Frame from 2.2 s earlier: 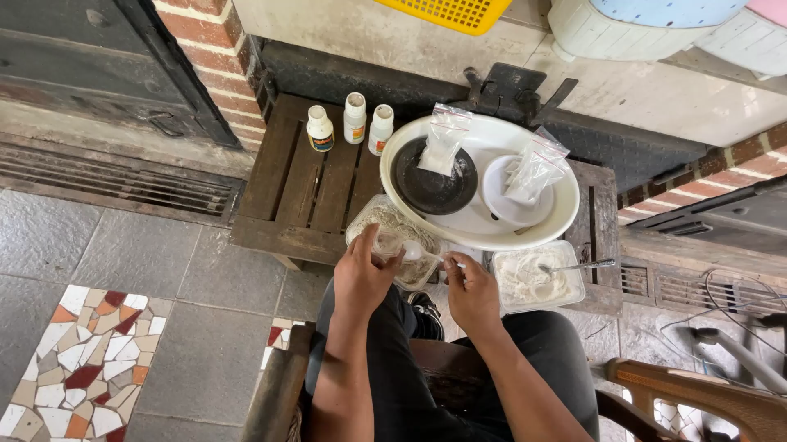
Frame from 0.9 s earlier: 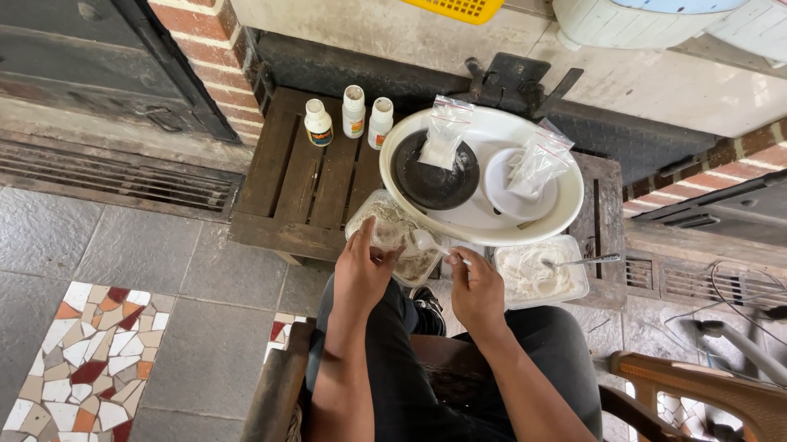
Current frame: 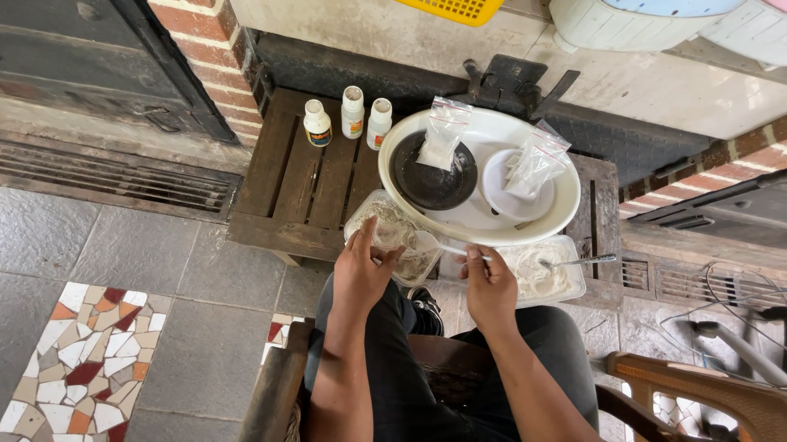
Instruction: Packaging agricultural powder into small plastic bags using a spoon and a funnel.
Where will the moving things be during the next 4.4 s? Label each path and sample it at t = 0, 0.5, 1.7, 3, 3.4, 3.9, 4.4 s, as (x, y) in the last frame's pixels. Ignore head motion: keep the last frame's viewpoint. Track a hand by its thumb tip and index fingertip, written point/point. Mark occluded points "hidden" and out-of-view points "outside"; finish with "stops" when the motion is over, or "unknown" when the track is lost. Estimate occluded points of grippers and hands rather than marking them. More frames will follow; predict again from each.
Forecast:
white plastic spoon: (445, 248) (421, 246) (418, 242) (403, 243) (421, 258) (425, 257) (431, 258)
small clear plastic cup: (387, 241) (393, 246) (338, 234) (343, 233) (371, 243) (379, 247) (381, 248)
left hand: (394, 249)/(371, 217) (405, 258)/(383, 221) (354, 236)/(316, 222) (362, 236)/(321, 219) (375, 260)/(355, 226) (383, 260)/(367, 225) (386, 259)/(369, 222)
right hand: (477, 253)/(465, 249) (447, 254)/(437, 251) (428, 252)/(424, 246) (409, 247)/(404, 238) (434, 270)/(430, 263) (436, 268)/(432, 263) (441, 264)/(439, 260)

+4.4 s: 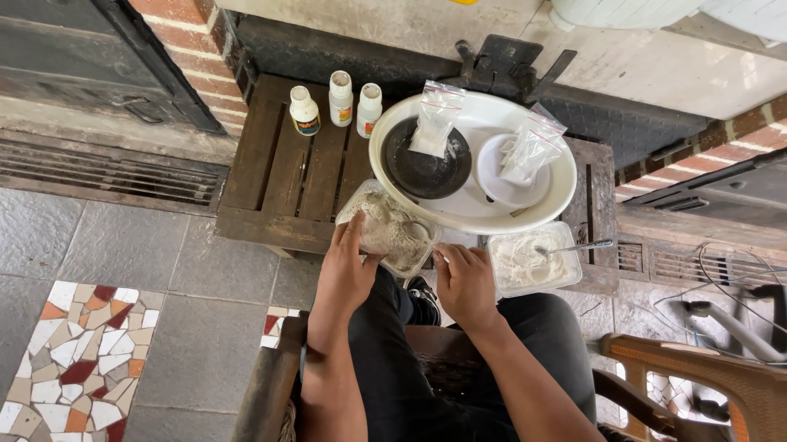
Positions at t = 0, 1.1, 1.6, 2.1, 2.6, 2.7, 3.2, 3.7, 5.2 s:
white plastic spoon: (425, 248) (409, 246) (414, 240) (415, 241) (417, 240) (412, 243) (414, 243) (423, 238) (443, 236)
right hand: (436, 254)/(433, 250) (421, 253)/(416, 247) (431, 254)/(424, 247) (431, 256)/(427, 251) (434, 255)/(430, 249) (427, 256)/(425, 251) (427, 255)/(425, 249) (438, 247)/(434, 242) (486, 239)/(470, 237)

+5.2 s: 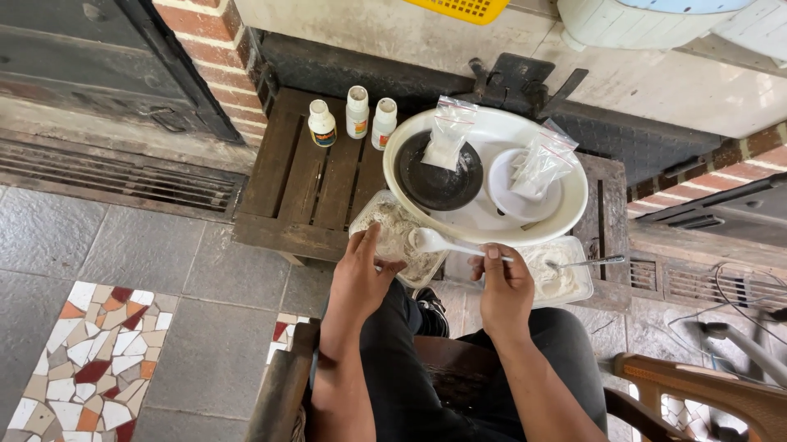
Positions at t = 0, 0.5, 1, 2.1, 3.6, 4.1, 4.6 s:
white plastic spoon: (453, 247) (434, 248) (429, 246) (431, 249) (441, 247) (459, 248) (436, 247)
right hand: (496, 251)/(480, 249) (462, 261)/(453, 257) (447, 252)/(441, 248) (449, 260)/(444, 253) (465, 253)/(459, 250) (500, 253)/(483, 252) (465, 259)/(453, 251)

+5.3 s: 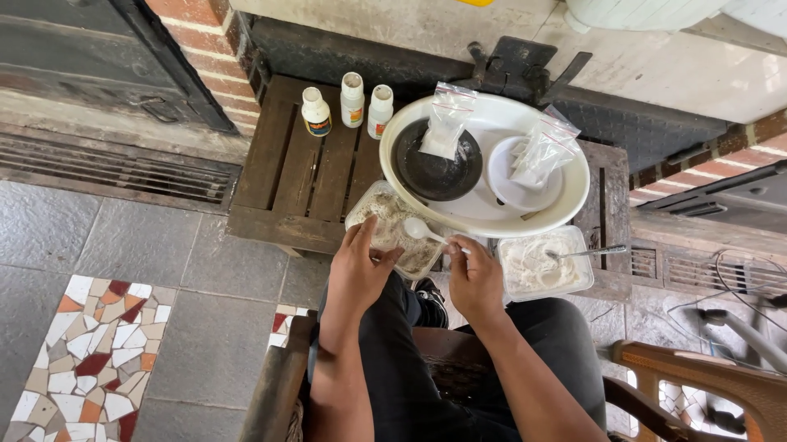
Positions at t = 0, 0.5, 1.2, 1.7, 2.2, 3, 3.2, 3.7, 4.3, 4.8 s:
white plastic spoon: (433, 236) (436, 236) (430, 238) (434, 237) (441, 236) (418, 237) (415, 233) (402, 225) (428, 241) (405, 250)
small clear plastic cup: (385, 238) (386, 239) (386, 238) (386, 238) (389, 239) (362, 227) (359, 226) stops
left hand: (400, 248)/(373, 215) (401, 248)/(375, 217) (401, 248)/(375, 216) (400, 246)/(374, 216) (402, 248)/(377, 217) (376, 234)/(349, 211) (372, 232)/(344, 212) (369, 233)/(340, 213) stops
right hand: (454, 243)/(448, 238) (456, 249)/(452, 243) (451, 244)/(446, 240) (461, 242)/(451, 239) (477, 243)/(462, 240) (434, 245)/(427, 239) (427, 241)/(422, 234) (411, 238)/(408, 229) (442, 257)/(435, 250) (420, 263)/(414, 254)

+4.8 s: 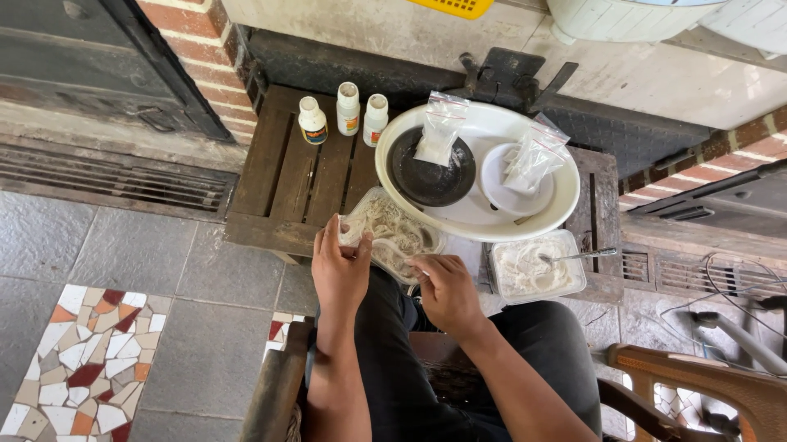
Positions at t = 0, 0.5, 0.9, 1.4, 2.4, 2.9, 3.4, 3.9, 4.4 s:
white plastic spoon: (401, 255) (426, 249) (403, 264) (405, 259) (400, 241) (423, 244) (426, 247) (426, 244) (412, 247)
small clear plastic cup: (350, 232) (352, 232) (344, 230) (322, 229) (332, 229) (357, 239) (371, 244) (373, 240) (368, 238)
left hand: (364, 237)/(334, 218) (364, 237)/(336, 218) (358, 236)/(328, 218) (338, 234)/(303, 220) (345, 235)/(313, 219) (369, 249)/(344, 225) (383, 252)/(360, 225) (388, 248)/(359, 221) (389, 250)/(355, 222)
right hand: (416, 268)/(410, 259) (438, 264)/(434, 258) (413, 276)/(410, 270) (414, 267)/(411, 257) (412, 251)/(405, 239) (432, 262)/(430, 255) (437, 261)/(434, 255) (440, 259)/(435, 251) (432, 262)/(425, 254)

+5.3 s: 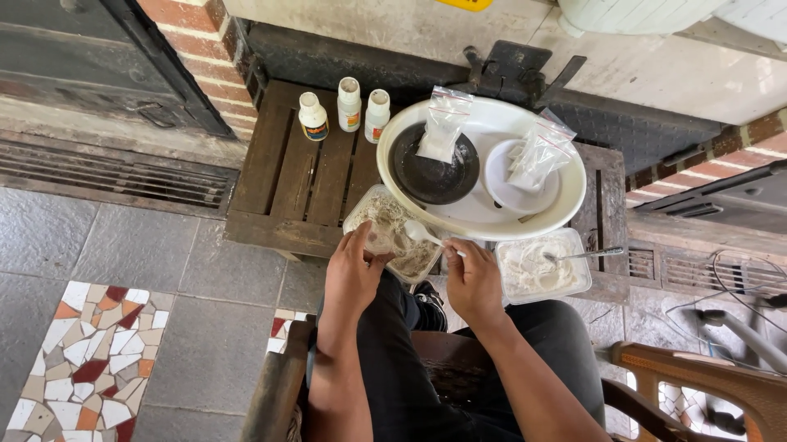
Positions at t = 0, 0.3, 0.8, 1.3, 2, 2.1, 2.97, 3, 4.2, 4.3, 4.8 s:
white plastic spoon: (432, 239) (428, 239) (427, 240) (427, 243) (425, 241) (424, 245) (423, 245) (417, 247) (419, 243) stops
right hand: (450, 249)/(446, 243) (448, 250)/(442, 244) (442, 248)/(437, 242) (442, 251)/(438, 246) (447, 247)/(441, 242) (447, 248)/(439, 244) (446, 251)/(437, 247) (439, 252)/(430, 248) (433, 258)/(428, 250) (433, 259)/(429, 251) (428, 255)/(426, 246)

